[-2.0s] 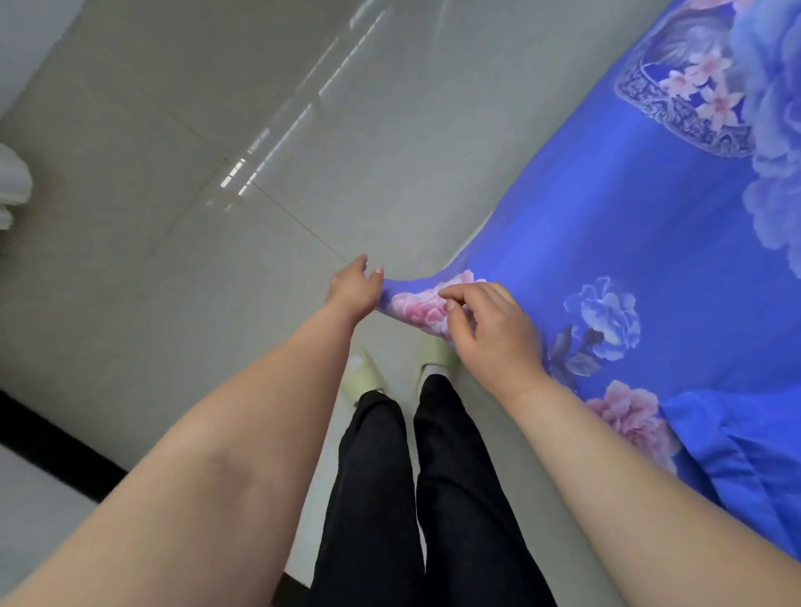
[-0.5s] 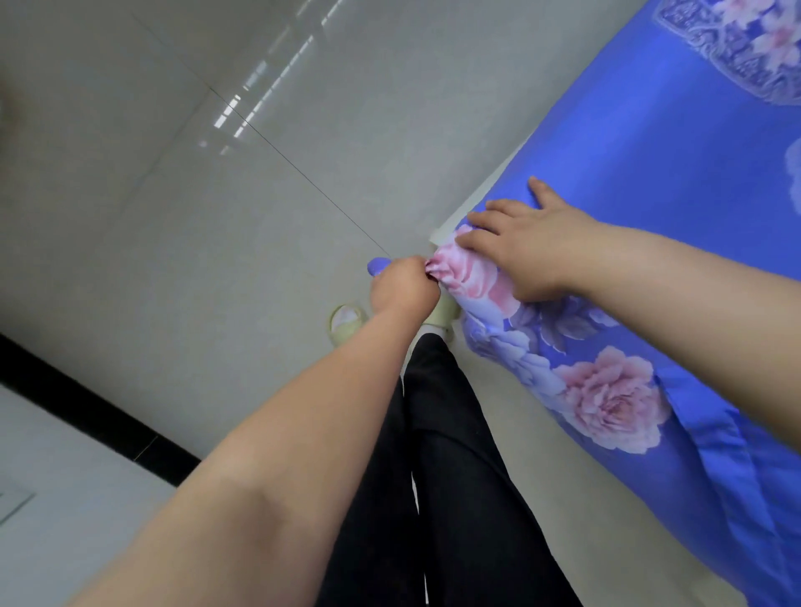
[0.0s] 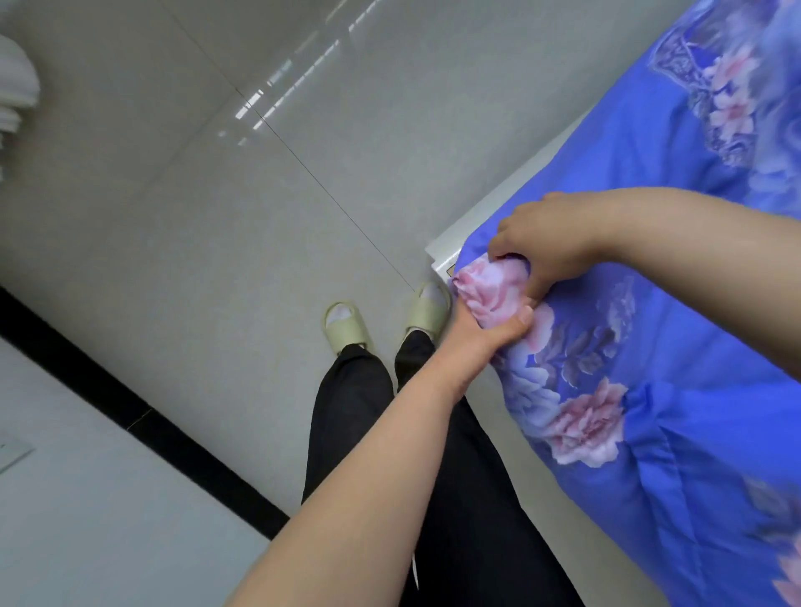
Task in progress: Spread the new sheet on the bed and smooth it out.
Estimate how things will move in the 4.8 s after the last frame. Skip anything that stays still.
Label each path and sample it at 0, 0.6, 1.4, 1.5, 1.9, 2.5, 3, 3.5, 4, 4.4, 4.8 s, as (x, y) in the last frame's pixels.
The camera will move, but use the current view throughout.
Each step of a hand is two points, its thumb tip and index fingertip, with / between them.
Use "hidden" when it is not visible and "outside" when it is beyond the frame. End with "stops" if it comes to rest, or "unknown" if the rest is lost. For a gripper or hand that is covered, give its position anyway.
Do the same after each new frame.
blue floral bed sheet: (663, 313) (729, 234) (771, 247) (771, 247) (771, 247) (771, 247) (771, 247) (771, 247) (771, 247) outside outside
left hand: (519, 298)/(504, 280) (459, 283)/(422, 237) outside outside outside unknown
right hand: (516, 307)/(500, 269) (521, 292)/(569, 212) (538, 73)/(542, 90) outside outside unknown

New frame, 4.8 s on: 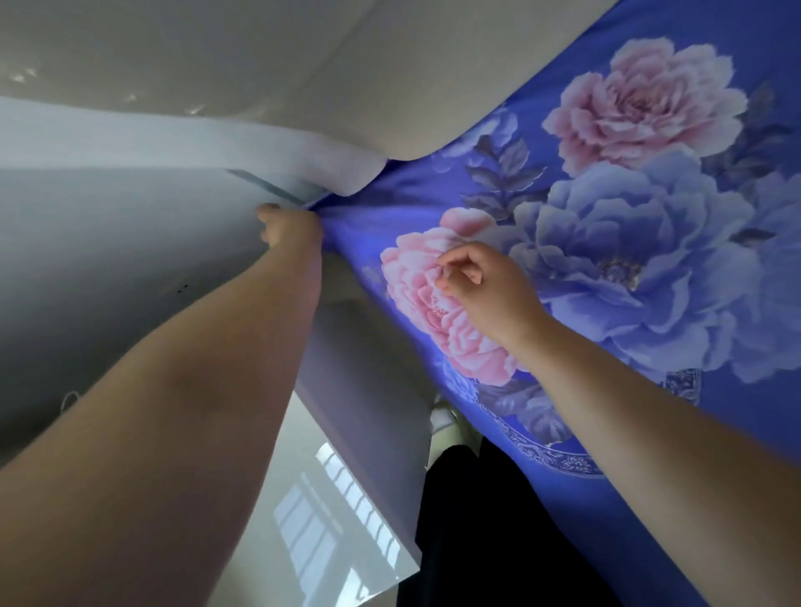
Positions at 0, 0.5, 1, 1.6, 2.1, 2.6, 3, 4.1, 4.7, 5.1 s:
blue floral bed sheet: (638, 275) (639, 275) (713, 319) (695, 251) outside outside outside outside outside outside
left hand: (295, 214)/(283, 209) (425, 210)/(404, 210) (538, 253)/(478, 257) (416, 222)/(406, 223) (585, 328)/(597, 281) (604, 304)/(582, 257) outside (692, 146)/(697, 32) outside outside
right hand: (442, 273)/(436, 267) (485, 277)/(462, 258) (555, 243)/(474, 202) (487, 254)/(477, 219) (594, 422)/(585, 376) outside outside (660, 217)/(674, 163) outside outside

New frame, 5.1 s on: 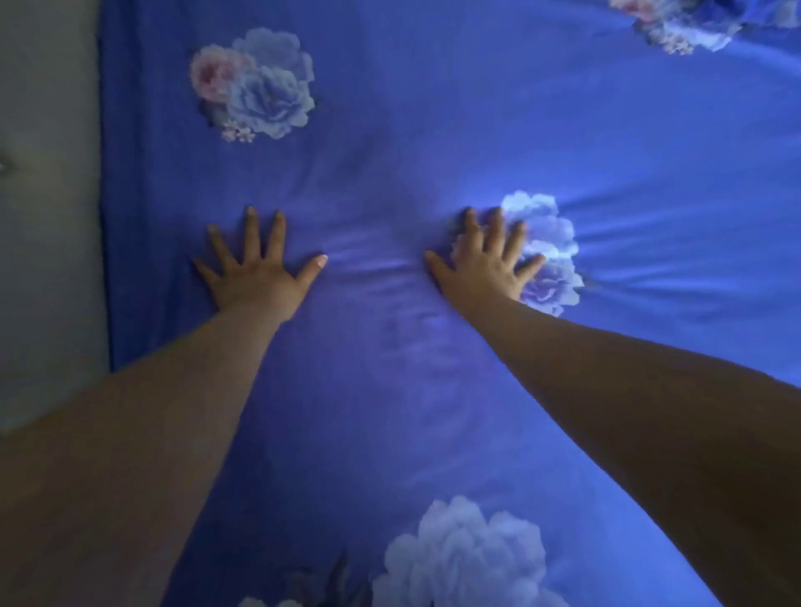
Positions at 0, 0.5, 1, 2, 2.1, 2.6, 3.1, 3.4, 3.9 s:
blue floral bed sheet: (438, 288) (423, 327) (474, 435) outside outside outside outside outside outside
left hand: (322, 256)/(274, 215) (191, 235)/(127, 234) (256, 364)/(221, 333) outside outside outside outside outside outside
right hand: (418, 254)/(460, 209) outside/(182, 553) (299, 601)/(283, 525) outside (697, 550)/(668, 467) outside outside outside outside

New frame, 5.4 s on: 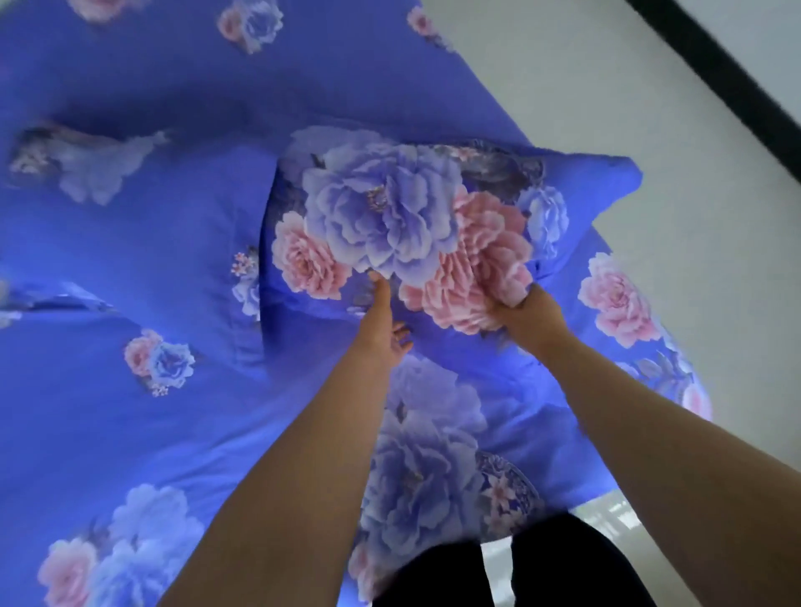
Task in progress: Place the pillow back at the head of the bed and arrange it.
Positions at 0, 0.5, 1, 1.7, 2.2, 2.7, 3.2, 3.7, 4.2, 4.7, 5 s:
blue floral pillow: (432, 244) (524, 286) (561, 305) (434, 476) (430, 467) stops
blue floral pillow: (138, 238) (138, 238) (138, 238) (138, 238) (138, 238) (138, 238) (138, 238) (141, 165) (180, 138) (353, 285) (331, 388)
left hand: (375, 271)/(401, 294) (491, 325)/(491, 347) (592, 444)/(598, 432) (589, 404)/(617, 404) (611, 178)/(656, 162) (401, 162)/(429, 153) (253, 129)/(282, 155) (256, 141)/(279, 167) (222, 112)/(283, 119) (222, 142)/(262, 151) (246, 134)/(302, 134)
right hand: (484, 307)/(503, 306) (675, 335)/(676, 341) outside (771, 274)/(795, 269) (746, 9)/outside (468, 2)/outside (317, 52)/(319, 43) (259, 55)/(276, 63) (212, 56)/(203, 46) (298, 45)/(301, 53) (395, 69)/(348, 128)

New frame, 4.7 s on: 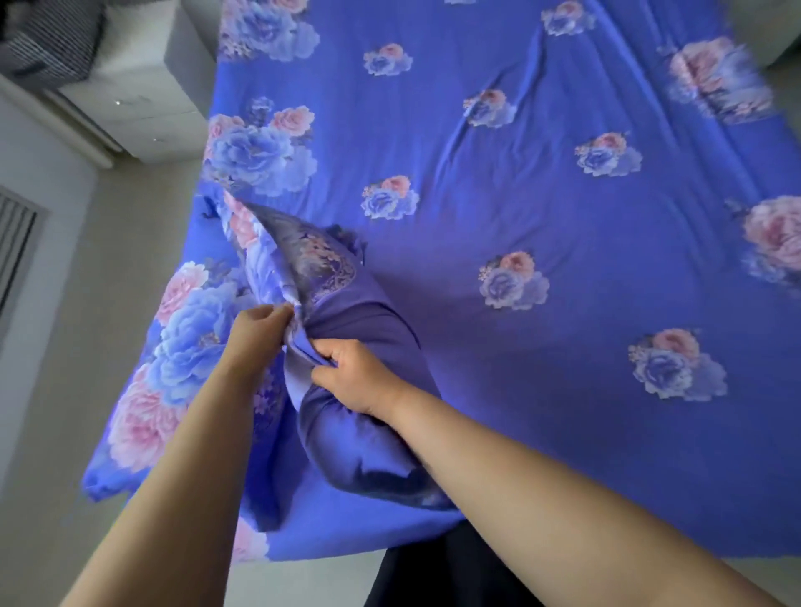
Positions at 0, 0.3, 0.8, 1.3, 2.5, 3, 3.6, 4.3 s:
blue floral bed sheet: (501, 238) (501, 238) (501, 238) (592, 333) (748, 359) outside outside outside
blue floral pillow: (338, 350) (276, 307) (307, 353) (300, 352) stops
left hand: (299, 302)/(291, 323) (244, 317)/(231, 346) (368, 368)/(367, 374) (478, 319)/(452, 301) (674, 409)/(660, 387) outside outside/(795, 365) outside/(776, 338)
right hand: (319, 372)/(297, 369) (251, 419)/(252, 376) (421, 361)/(420, 334) (557, 405)/(564, 416) (733, 401)/(753, 385) outside outside outside

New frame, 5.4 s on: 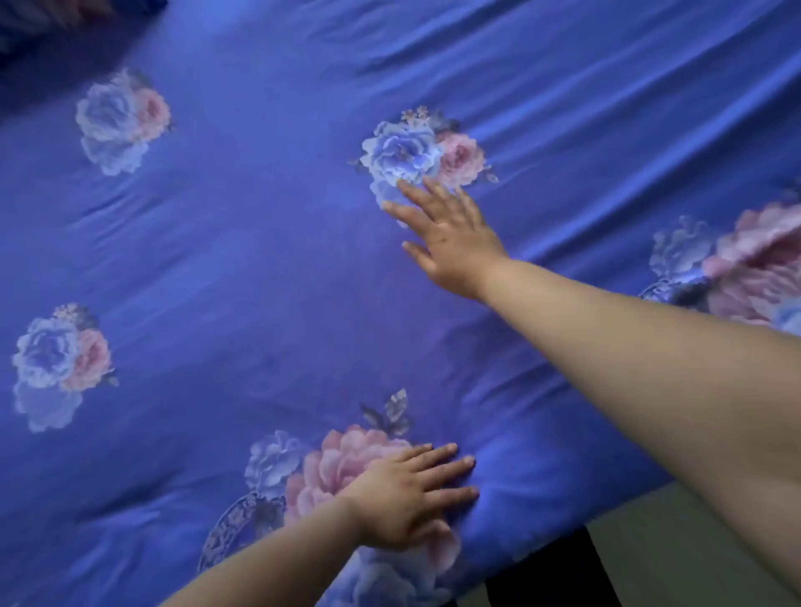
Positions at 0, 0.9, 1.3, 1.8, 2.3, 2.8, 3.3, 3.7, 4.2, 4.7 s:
blue floral bed sheet: (363, 275) (476, 150) (533, 98) (577, 121) (644, 106) (727, 76) outside outside outside outside
left hand: (445, 514)/(467, 482) (430, 136)/(419, 99) (571, 215)/(584, 187) (602, 103)/(608, 72) outside (772, 144)/(779, 142) outside outside outside outside
right hand: (409, 251)/(393, 211) (517, 261)/(491, 234) (560, 40)/(541, 31) (661, 141)/(652, 167) (692, 173)/(672, 181) outside outside outside outside outside

